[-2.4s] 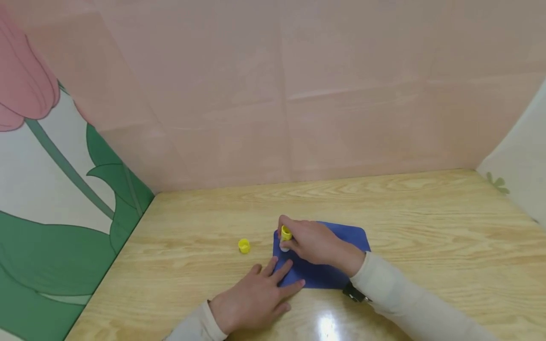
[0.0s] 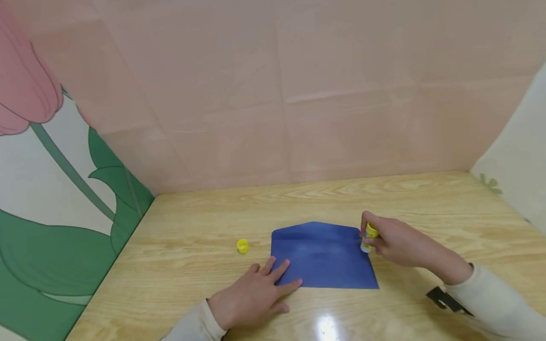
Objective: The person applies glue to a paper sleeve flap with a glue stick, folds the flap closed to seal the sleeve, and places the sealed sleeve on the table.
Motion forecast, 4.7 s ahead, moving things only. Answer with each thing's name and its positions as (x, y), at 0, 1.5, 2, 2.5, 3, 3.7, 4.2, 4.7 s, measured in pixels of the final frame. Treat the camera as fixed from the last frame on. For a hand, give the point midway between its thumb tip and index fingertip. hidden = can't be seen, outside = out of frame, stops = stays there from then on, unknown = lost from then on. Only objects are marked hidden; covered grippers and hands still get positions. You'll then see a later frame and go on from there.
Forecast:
yellow and white glue stick: (369, 238) (274, 236) (276, 237) (290, 236) (316, 235) (348, 234) (362, 232) (372, 226)
blue paper envelope: (322, 257) (314, 265) (315, 265) (315, 263) (316, 259) (318, 254) stops
right hand: (373, 240) (279, 238) (280, 240) (296, 238) (321, 238) (353, 235) (366, 233) (375, 227)

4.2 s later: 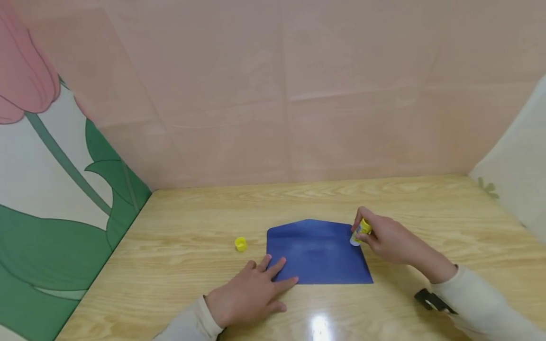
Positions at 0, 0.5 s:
yellow and white glue stick: (361, 232) (372, 227)
right hand: (365, 233) (375, 228)

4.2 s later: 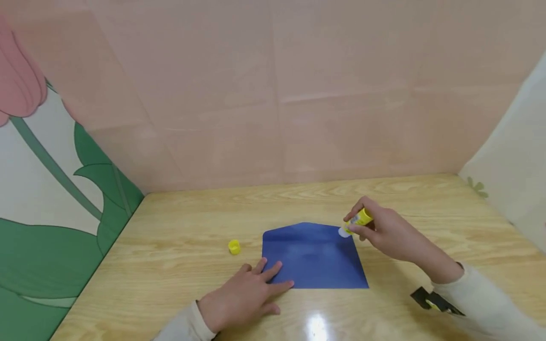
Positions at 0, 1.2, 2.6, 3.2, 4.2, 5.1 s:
yellow and white glue stick: (356, 223) (314, 265) (320, 287) (321, 287) (320, 286) (317, 288)
left hand: (299, 299) (300, 300) (292, 250) (296, 251) (293, 265) (294, 267)
right hand: (360, 225) (331, 267) (335, 292) (336, 292) (334, 292) (338, 290)

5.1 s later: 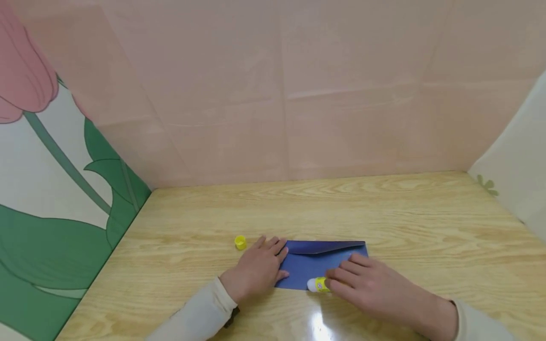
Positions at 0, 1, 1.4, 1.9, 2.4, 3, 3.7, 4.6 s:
yellow and white glue stick: (322, 284) (322, 292) (322, 293) (322, 293) (321, 295) (321, 296) (321, 296) (328, 301)
left hand: (299, 264) (298, 264) (300, 265) (308, 267) (305, 270) (304, 269) (312, 268) (322, 267)
right hand: (343, 287) (337, 298) (337, 299) (336, 299) (336, 300) (337, 301) (337, 301) (343, 306)

